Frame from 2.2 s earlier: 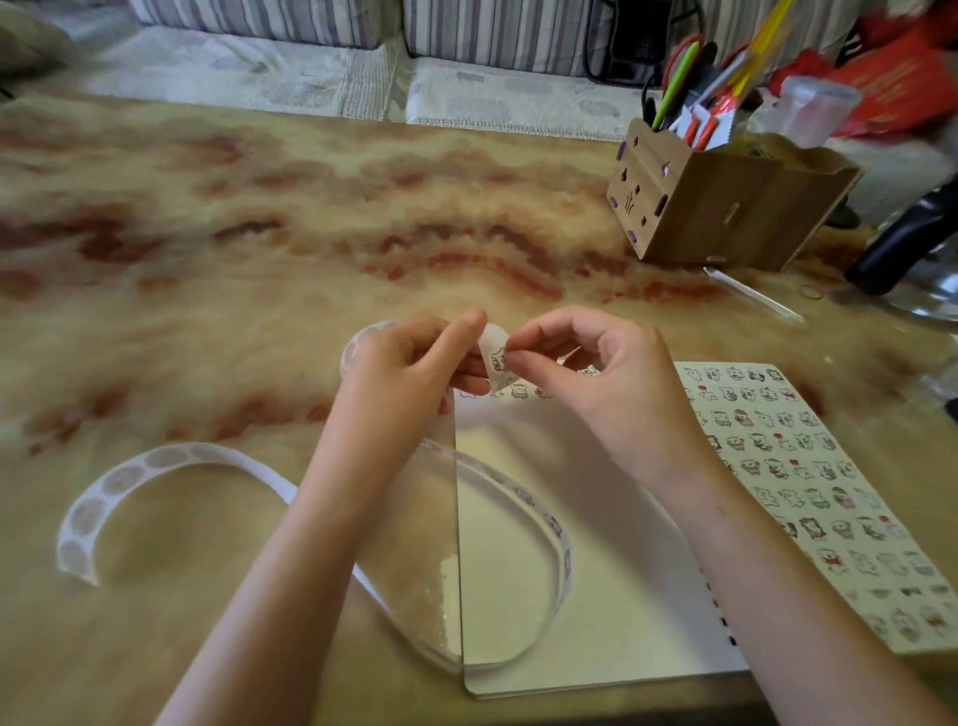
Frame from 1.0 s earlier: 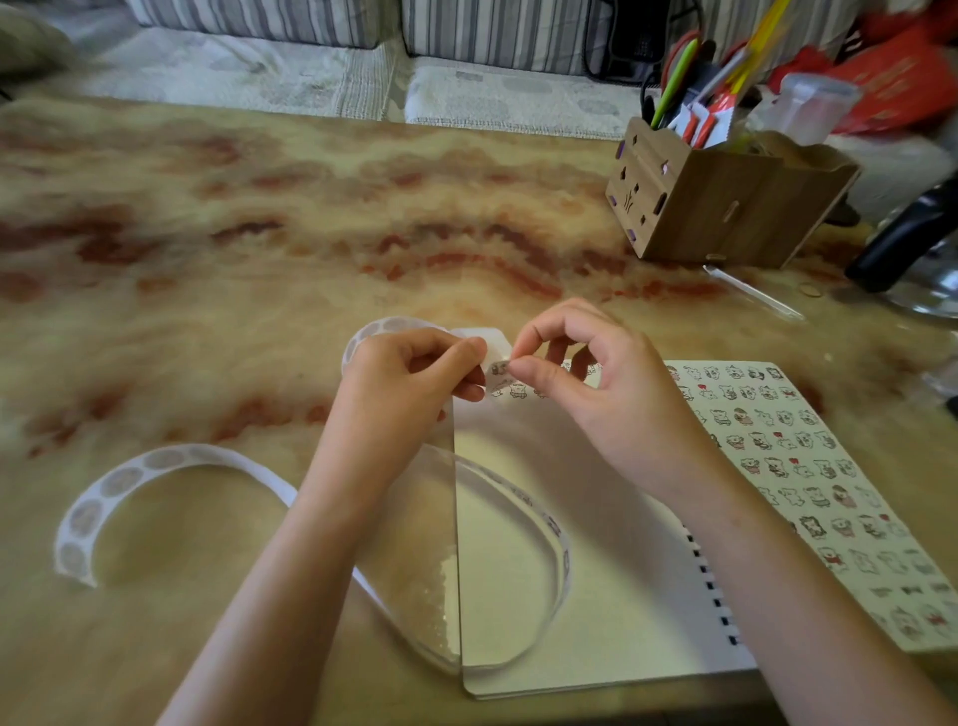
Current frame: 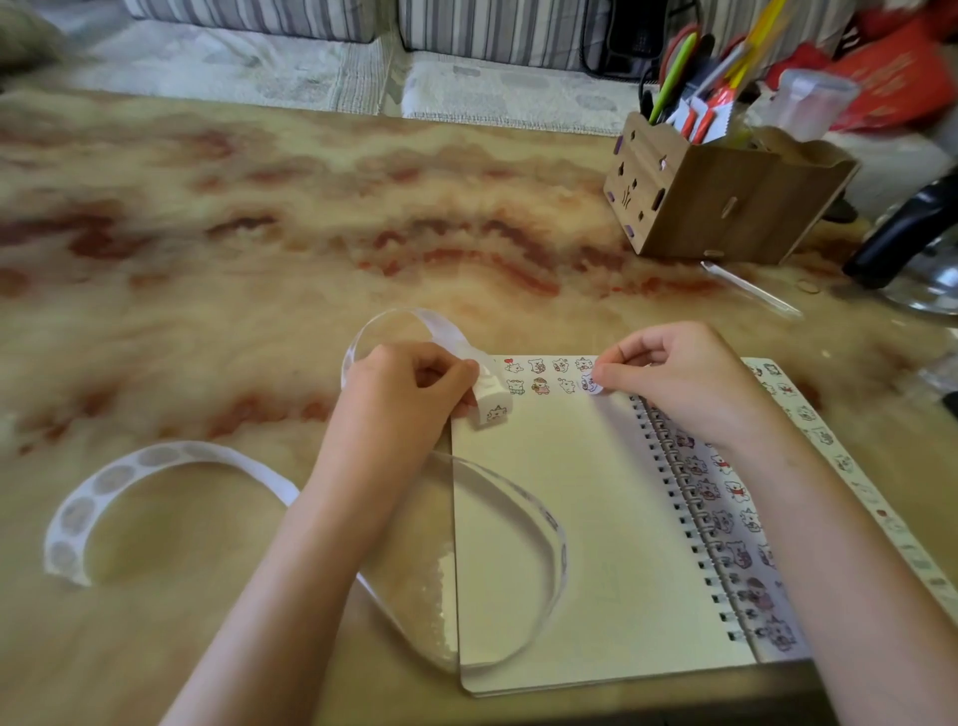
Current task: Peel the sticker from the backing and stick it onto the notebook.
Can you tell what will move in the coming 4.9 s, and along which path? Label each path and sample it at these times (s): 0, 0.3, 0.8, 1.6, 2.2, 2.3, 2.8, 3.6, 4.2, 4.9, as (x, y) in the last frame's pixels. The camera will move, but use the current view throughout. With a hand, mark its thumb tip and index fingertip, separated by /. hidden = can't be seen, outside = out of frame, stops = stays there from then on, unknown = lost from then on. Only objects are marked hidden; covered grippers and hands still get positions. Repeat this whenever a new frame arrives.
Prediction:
small round cartoon sticker: (495, 412) (496, 412) (496, 413) (496, 413) (495, 401) (498, 389) (502, 365) (505, 362) (506, 370) (621, 370)
left hand: (469, 361)/(482, 388) (469, 361)/(482, 388) (469, 362)/(482, 387) (467, 363)/(480, 394) (466, 348)/(479, 378) (465, 336)/(478, 369) (463, 312)/(480, 340) (493, 333)/(502, 360) (488, 339)/(500, 363) (474, 360)/(484, 384)
right hand: (589, 369)/(592, 373) (588, 374)/(591, 376) (585, 373)/(590, 376) (585, 364)/(610, 348) (609, 339)/(614, 336) (610, 320)/(606, 325) (504, 358)/(514, 336) (510, 357)/(510, 351) (506, 362)/(512, 363) (616, 362)/(621, 362)

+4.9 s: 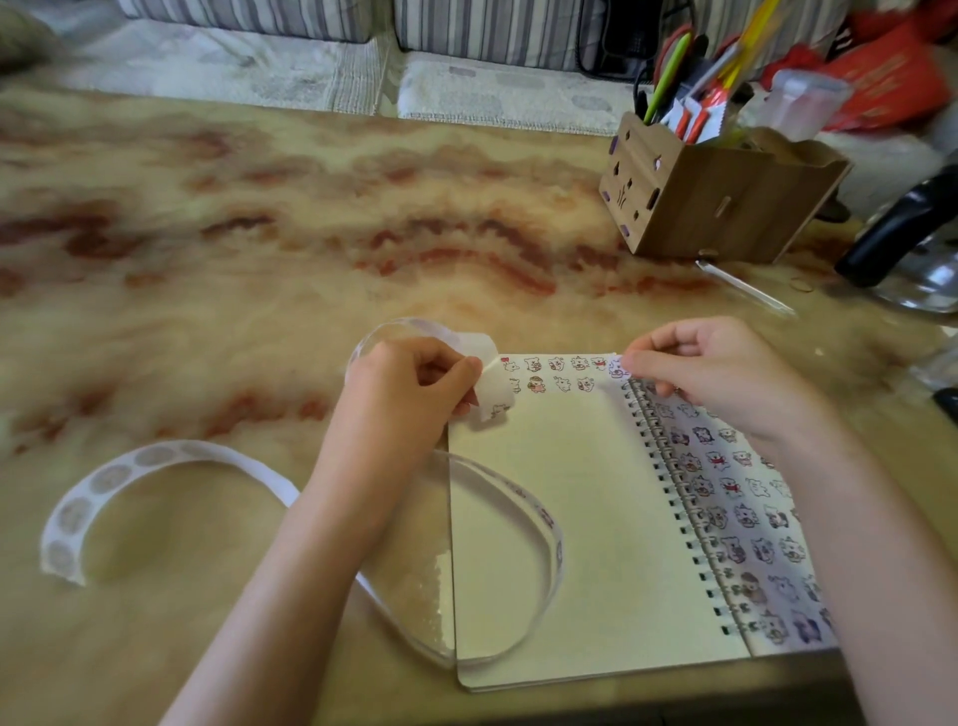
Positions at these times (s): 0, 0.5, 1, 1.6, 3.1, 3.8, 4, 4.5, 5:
right hand: (612, 360)/(617, 361) (601, 364)/(610, 369) (598, 365)/(606, 369) (601, 365)/(608, 369) (608, 368)/(607, 374) (598, 367)/(625, 342) (609, 364)/(623, 345) (606, 371)/(619, 341) (614, 372)/(613, 344)

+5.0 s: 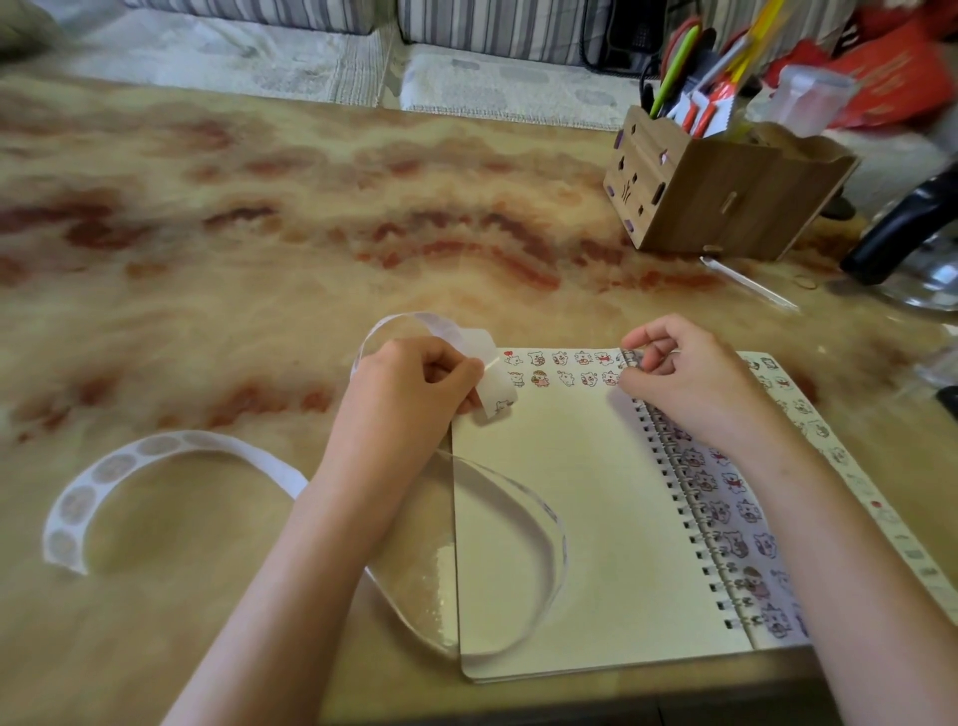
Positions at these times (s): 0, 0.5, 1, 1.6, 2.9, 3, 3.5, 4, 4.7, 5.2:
long white sticker backing strip: (563, 536) (564, 535) (565, 534) (563, 532) (564, 533) (564, 533) (564, 532) (524, 524) (525, 533) (527, 534)
small round cartoon sticker: (501, 404) (502, 404) (496, 379) (490, 356) (485, 359) (484, 359) (477, 352) (483, 396) (462, 400) (463, 401)
small round cartoon sticker: hidden hidden hidden hidden (489, 384) (488, 384) (483, 376) (412, 379) (419, 382) (422, 382)
left hand: (474, 360)/(484, 386) (476, 358)/(483, 386) (462, 324)/(472, 353) (479, 317)/(486, 346) (472, 330)/(481, 353) (472, 330)/(481, 353) (456, 324)/(467, 350) (382, 332)/(391, 348) (390, 330)/(397, 345) (391, 330)/(399, 345)
right hand: (618, 367)/(618, 339) (604, 356)/(618, 340) (534, 337)/(536, 323) (492, 353)/(495, 342) (492, 356)/(491, 347) (492, 357)/(491, 348) (480, 346)/(484, 345) (485, 382)/(485, 386) (472, 392)/(466, 399) (465, 390)/(468, 395)

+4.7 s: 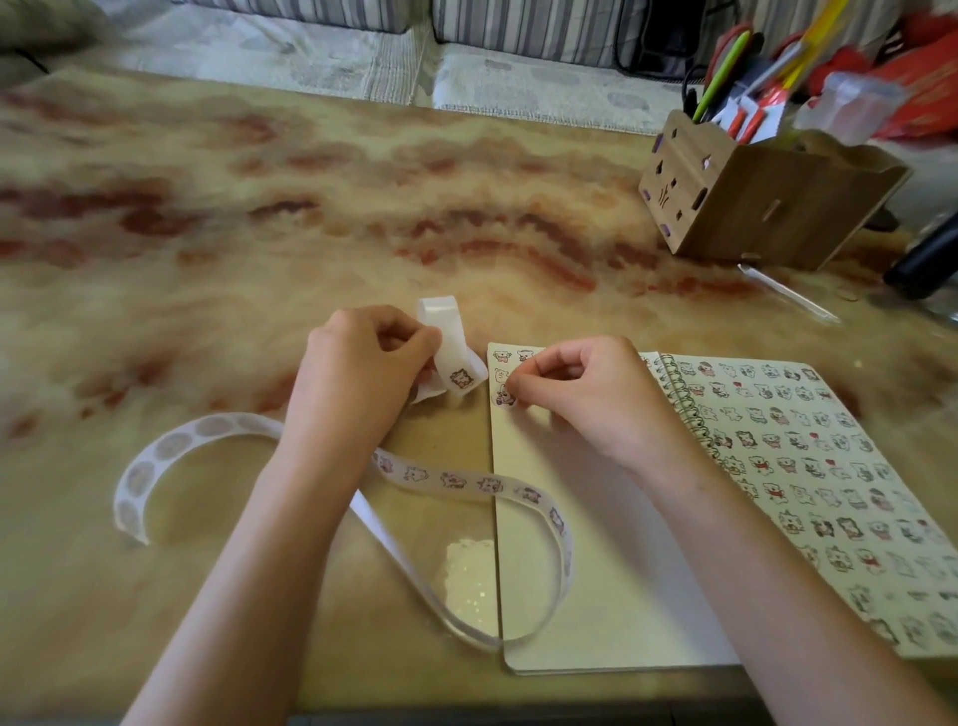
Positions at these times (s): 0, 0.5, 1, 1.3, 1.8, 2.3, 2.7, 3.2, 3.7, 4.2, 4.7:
small round cartoon sticker: (461, 377) (464, 377) (468, 378) (480, 373) (494, 358) (501, 349) (502, 350) (498, 353) (546, 373) (534, 393) (532, 395)
small round cartoon sticker: hidden hidden hidden hidden hidden (505, 373) (508, 380) (505, 383) (479, 374) stops
left hand: (435, 325)/(442, 340) (436, 325)/(443, 340) (439, 326)/(446, 343) (452, 315)/(462, 331) (462, 302)/(473, 318) (494, 319)/(498, 337) (497, 321)/(501, 340) (490, 323)/(497, 344) (453, 315)/(463, 331) stops
right hand: (511, 389)/(507, 396) (504, 387)/(507, 392) (507, 373)/(520, 370) (523, 374)/(521, 372) (495, 357)/(490, 344) (508, 344)/(508, 335) (508, 346)/(510, 340) (504, 351)/(508, 343) (547, 364)/(550, 367) (538, 389)/(536, 391) (534, 388)/(532, 393)

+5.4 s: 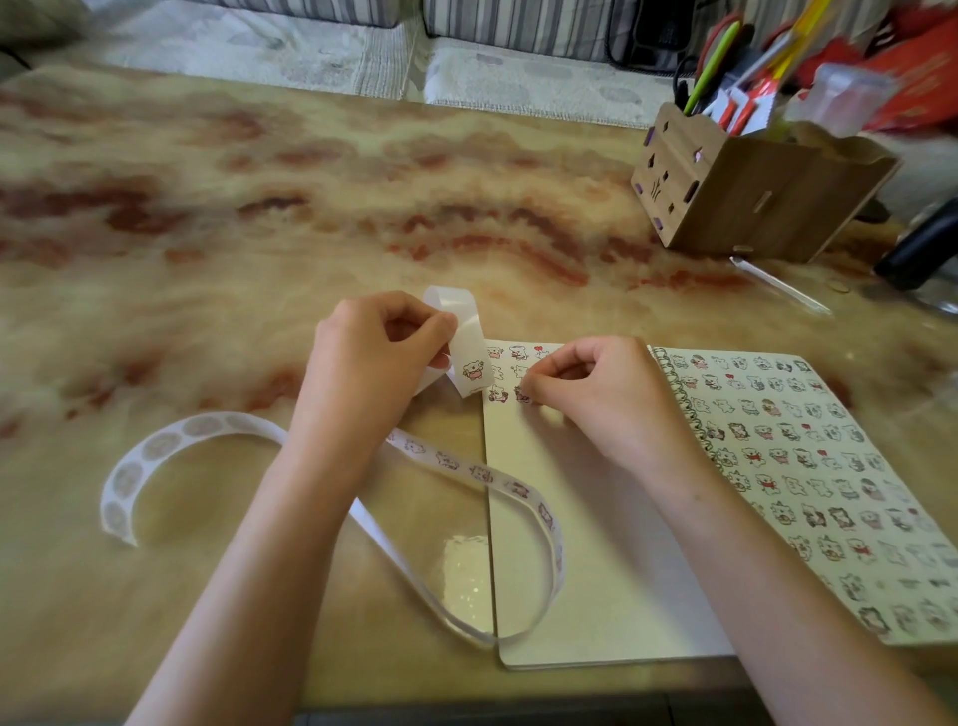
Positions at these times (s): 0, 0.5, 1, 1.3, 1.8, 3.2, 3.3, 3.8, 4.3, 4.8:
small round cartoon sticker: (473, 370) (472, 372) (479, 369) (481, 369) (487, 358) (499, 349) (499, 350) (507, 339) (560, 373) (553, 390)
left hand: (447, 312)/(457, 330) (445, 312)/(456, 329) (450, 307)/(461, 326) (453, 307)/(464, 326) (455, 301)/(467, 313) (486, 314)/(494, 332) (486, 316)/(494, 333) (478, 310)/(489, 332) (466, 316)/(477, 336) (466, 315)/(476, 337)
right hand: (526, 385)/(526, 390) (531, 378)/(541, 364) (528, 368)/(538, 360) (515, 385)/(534, 364) (537, 363)/(537, 360) (506, 339)/(504, 336) (503, 339)/(504, 339) (511, 328)/(514, 331) (558, 371)/(564, 375) (545, 386)/(555, 390)

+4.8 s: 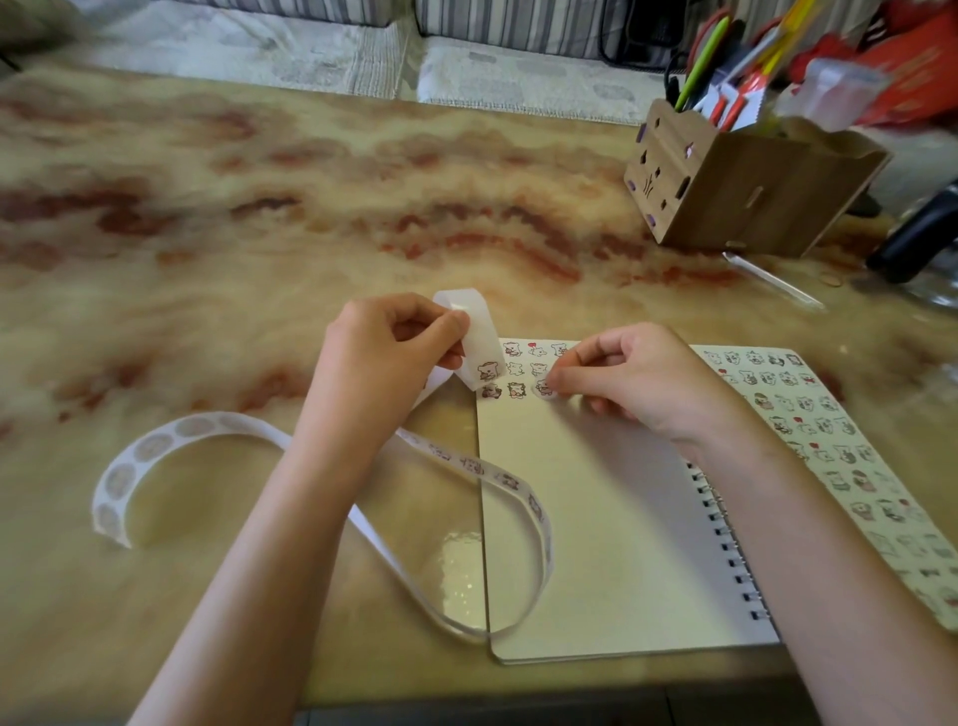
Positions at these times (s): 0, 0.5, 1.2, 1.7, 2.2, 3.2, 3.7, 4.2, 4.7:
small round cartoon sticker: (488, 371) (488, 371) (490, 371) (494, 368) (496, 353) (511, 350) (536, 328) (576, 385) (572, 388)
left hand: (458, 312)/(469, 335) (457, 312)/(467, 333) (458, 315)/(468, 335) (464, 312)/(475, 332) (465, 290)/(479, 310) (493, 320)/(502, 333) (477, 316)/(488, 333) stops
right hand: (538, 383)/(548, 387) (539, 386)/(545, 387) (537, 379)/(556, 365) (541, 370)/(553, 372) (501, 346)/(512, 330) (511, 343)/(516, 341) (534, 322)/(543, 320) (573, 374)/(573, 379) (566, 375)/(565, 380)

